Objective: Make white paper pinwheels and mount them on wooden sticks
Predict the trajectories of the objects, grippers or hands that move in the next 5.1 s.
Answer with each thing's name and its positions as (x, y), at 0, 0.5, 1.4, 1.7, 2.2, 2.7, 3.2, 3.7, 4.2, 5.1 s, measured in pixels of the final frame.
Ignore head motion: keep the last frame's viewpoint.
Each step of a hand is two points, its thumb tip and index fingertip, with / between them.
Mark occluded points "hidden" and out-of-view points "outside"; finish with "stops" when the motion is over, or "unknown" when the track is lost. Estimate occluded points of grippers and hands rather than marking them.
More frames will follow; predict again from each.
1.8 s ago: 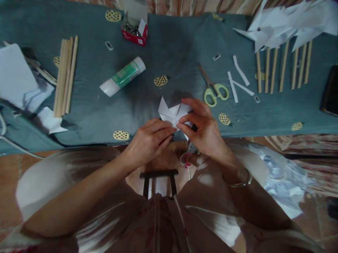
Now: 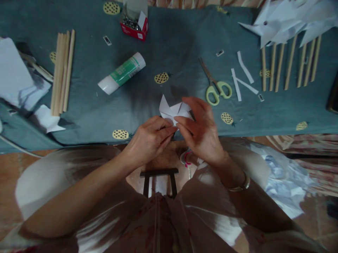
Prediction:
white paper pinwheel: (175, 117) (174, 115) (173, 117) (172, 117) (171, 113) (171, 106) (174, 99) (171, 96) (172, 95) (175, 102)
left hand: (173, 134)/(178, 131) (174, 134)/(176, 132) (165, 122)/(166, 115) (161, 116)/(160, 110) (170, 115)/(168, 105) (179, 112)/(172, 101) (178, 102)/(173, 96) (175, 98)/(171, 96) (178, 96)/(173, 98) (178, 103)/(174, 102)
right hand: (180, 124)/(175, 124) (181, 126)/(170, 122) (180, 131)/(171, 122) (180, 127)/(172, 123) (180, 123)/(169, 118) (173, 130)/(167, 109) (200, 89)/(190, 92) (187, 89)/(184, 98) (184, 88)/(184, 103) (189, 108)/(180, 102)

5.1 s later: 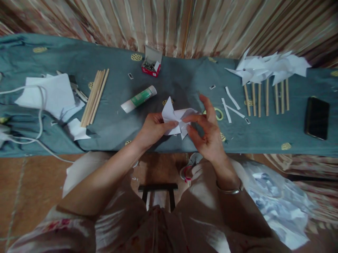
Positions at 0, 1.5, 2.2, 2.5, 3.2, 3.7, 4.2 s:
right hand: (189, 127)/(183, 123) (185, 123)/(185, 124) (184, 123)/(184, 124) (184, 123)/(184, 124) (185, 123)/(186, 116) (185, 119)/(187, 110) (182, 120)/(189, 110)

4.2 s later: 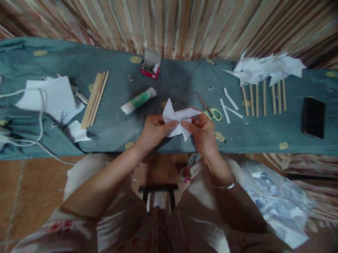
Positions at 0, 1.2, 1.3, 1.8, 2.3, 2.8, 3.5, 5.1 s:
white paper pinwheel: (179, 121) (178, 122) (177, 122) (177, 121) (163, 108) (141, 96) (141, 100) (143, 99)
left hand: (181, 122)/(177, 124) (182, 125)/(177, 124) (182, 125)/(177, 124) (178, 122)/(175, 122) (164, 110)/(161, 109) (143, 99)/(141, 97) (140, 101)/(139, 101) (142, 100)/(143, 99)
right hand: (181, 121)/(188, 112) (178, 124)/(184, 115) (178, 124)/(184, 115) (178, 122)/(184, 113) (191, 108)/(188, 107) (171, 104)/(173, 104) (153, 67)/(148, 70) (145, 71)/(145, 68)

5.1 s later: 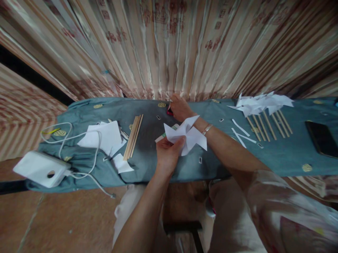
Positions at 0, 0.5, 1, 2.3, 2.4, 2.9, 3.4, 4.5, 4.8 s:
white paper pinwheel: (185, 136) (188, 137) (188, 138) (177, 131) (178, 132) (192, 133) (191, 131) (192, 132) (202, 138)
left hand: (186, 137)/(184, 136) (189, 138)/(186, 136) (189, 138)/(187, 136) (180, 133)/(176, 131) (181, 132)/(178, 131) (194, 134)/(191, 132) (193, 133)/(190, 131) (194, 134)/(192, 132) (203, 139)/(202, 139)

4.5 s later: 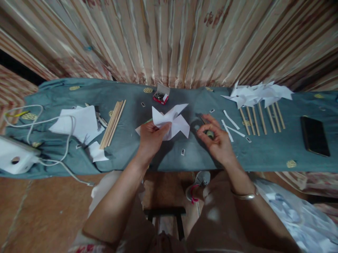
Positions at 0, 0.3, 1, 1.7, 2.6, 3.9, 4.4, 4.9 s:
white paper pinwheel: (171, 122) (182, 129) (185, 133) stops
left hand: (173, 124)/(172, 123) (183, 131)/(182, 130) (189, 134)/(186, 133) (190, 135)/(186, 134) (188, 136)/(185, 134) (193, 138)/(187, 135) (189, 134)/(184, 132) (188, 133)/(184, 133)
right hand: (196, 134)/(196, 136) (189, 139)/(189, 140) (188, 138)/(188, 138) (188, 138)/(188, 139) (188, 139)/(188, 140) (187, 139)/(189, 138) (191, 135)/(192, 122) (202, 124)/(196, 124)

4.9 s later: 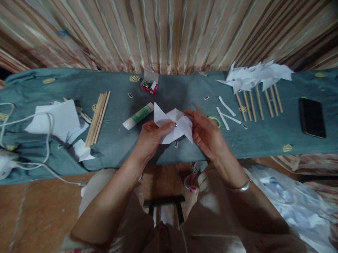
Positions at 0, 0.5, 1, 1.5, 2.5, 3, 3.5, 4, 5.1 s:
white paper pinwheel: (174, 124) (175, 125) (177, 126) (175, 123) (175, 126) (168, 118) (174, 121) (177, 123) (178, 126)
left hand: (177, 124)/(175, 124) (178, 125)/(174, 125) (180, 126)/(176, 126) (178, 123)/(174, 122) (179, 125)/(176, 126) (168, 117)/(167, 117) (176, 121)/(175, 121) (179, 124)/(176, 122) (181, 126)/(177, 126)
right hand: (193, 112)/(187, 113) (184, 121)/(184, 124) (185, 122)/(184, 126) (185, 124)/(194, 106) (179, 131)/(181, 131) (193, 128)/(192, 129) (181, 135)/(178, 132) (179, 131)/(179, 129) (181, 129)/(181, 132)

